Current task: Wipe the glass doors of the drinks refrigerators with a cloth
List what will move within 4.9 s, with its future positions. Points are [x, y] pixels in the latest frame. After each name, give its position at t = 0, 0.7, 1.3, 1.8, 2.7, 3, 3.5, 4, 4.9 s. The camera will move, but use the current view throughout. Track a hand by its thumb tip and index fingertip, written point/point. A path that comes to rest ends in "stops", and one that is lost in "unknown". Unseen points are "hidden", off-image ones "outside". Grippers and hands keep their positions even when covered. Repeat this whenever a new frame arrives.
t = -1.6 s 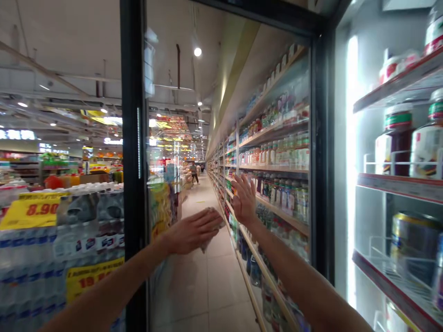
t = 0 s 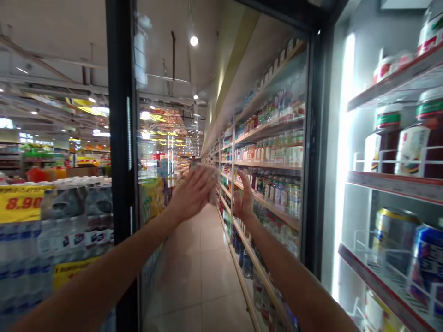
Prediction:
beige cleaning cloth: [206, 182] [273, 173] [231, 161] [240, 188] [266, 217] [274, 219] [253, 234] [235, 232] [255, 263]
glass refrigerator door: [216, 196] [219, 197] [214, 200] [216, 191] [214, 188] [213, 187] [210, 183] [206, 175] [208, 192]
left hand: [207, 195]/[217, 180] [188, 202]/[185, 180] [192, 211]/[191, 194] [191, 210]/[192, 193] [199, 234]/[199, 217] [199, 237]/[200, 220] [199, 237]/[201, 222] [196, 241]/[200, 225] [141, 279]/[130, 252]
right hand: [237, 193]/[240, 173] [264, 180]/[262, 171] [235, 175]/[231, 162] [246, 195]/[240, 184] [256, 237]/[254, 221] [259, 235]/[257, 221] [256, 246]/[252, 233] [234, 242]/[230, 235] [253, 265]/[247, 262]

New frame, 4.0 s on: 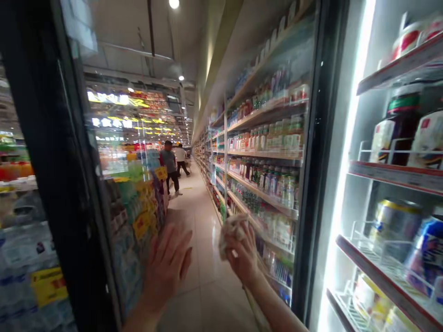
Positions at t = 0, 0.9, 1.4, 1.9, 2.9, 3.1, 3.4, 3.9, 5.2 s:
beige cleaning cloth: [233, 232] [255, 261] outside hidden hidden [396, 87] hidden [414, 83] [417, 229]
glass refrigerator door: [197, 171] [201, 191] [183, 211] outside stops
left hand: [190, 248]/[193, 232] [122, 304]/[101, 280] outside/[106, 298] unknown
right hand: [233, 243]/[227, 236] [252, 263]/[246, 261] outside unknown

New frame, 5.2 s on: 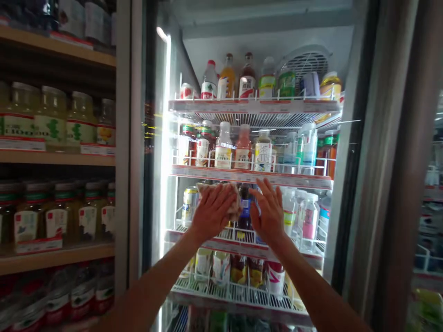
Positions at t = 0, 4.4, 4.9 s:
beige cleaning cloth: [223, 200] [224, 234] [174, 206]
right hand: [256, 203]/[250, 191] [218, 242]/[214, 226] [181, 216]/[174, 199]

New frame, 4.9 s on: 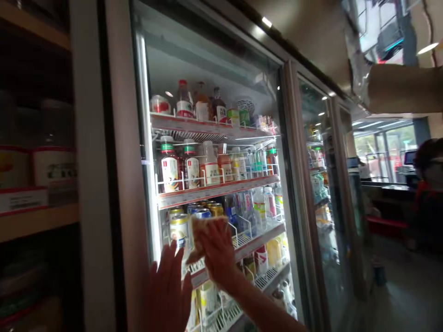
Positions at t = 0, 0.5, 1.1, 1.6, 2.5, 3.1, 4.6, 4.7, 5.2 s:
beige cleaning cloth: [206, 234] [216, 201] [203, 219] [239, 232] [238, 265] [243, 257] [246, 169] [222, 189] [202, 194]
left hand: [183, 272]/[180, 250] [167, 273]/[172, 248] [182, 267]/[181, 243] [193, 278]/[191, 253] [198, 320]/[196, 293] [196, 328]/[196, 299] [196, 244]/[184, 220] [195, 244]/[184, 221] [196, 249]/[188, 221]
right hand: [215, 241]/[210, 225] [208, 229]/[202, 211] [208, 224]/[199, 208] [235, 251]/[233, 235] [233, 283]/[232, 263] [234, 282]/[235, 265] [237, 186]/[230, 169] [227, 199]/[220, 183] [207, 203]/[202, 190]

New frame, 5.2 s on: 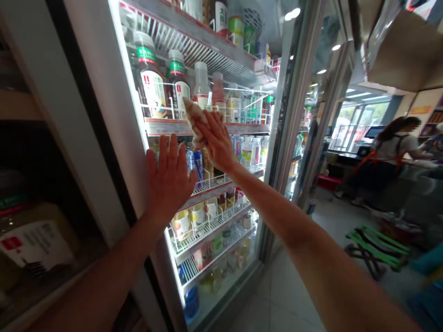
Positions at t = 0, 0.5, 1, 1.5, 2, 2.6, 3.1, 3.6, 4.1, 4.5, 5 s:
beige cleaning cloth: [199, 122] [236, 118] [214, 147] [215, 148] [230, 136] [216, 137] [200, 89] outside outside outside outside
left hand: [195, 170]/[186, 142] [191, 171]/[185, 143] [193, 170]/[187, 143] [194, 172]/[190, 145] [194, 173]/[189, 147] [194, 175]/[189, 149] [190, 171]/[187, 145] [167, 92]/[156, 45] [165, 93]/[161, 48] [169, 46]/outside [171, 42]/outside
right hand: [204, 132]/[198, 118] [229, 139]/[229, 119] [215, 154]/[210, 139] [217, 157]/[213, 141] [222, 153]/[224, 136] [217, 149]/[213, 131] [208, 111]/[198, 87] [191, 31]/outside outside outside outside

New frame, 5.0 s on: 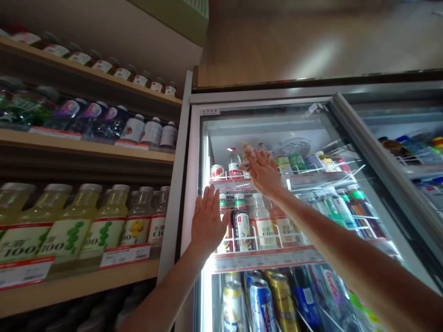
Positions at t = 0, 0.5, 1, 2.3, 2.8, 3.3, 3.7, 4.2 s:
beige cleaning cloth: [251, 159] [237, 172] [241, 171] [227, 197] [245, 236] [224, 240] [259, 316] [253, 311]
left hand: [228, 210]/[220, 190] [256, 187]/[248, 170] [255, 179]/[255, 165] [248, 215]/[244, 195] [258, 247]/[263, 227] [243, 287]/[249, 258] outside/[281, 321] outside/[280, 322]
right hand: [255, 166]/[250, 153] [246, 191]/[236, 180] [278, 168]/[276, 155] [274, 187]/[274, 171] [275, 205]/[273, 187] [280, 240]/[273, 215] [283, 263]/[272, 237] [290, 282]/[277, 255]

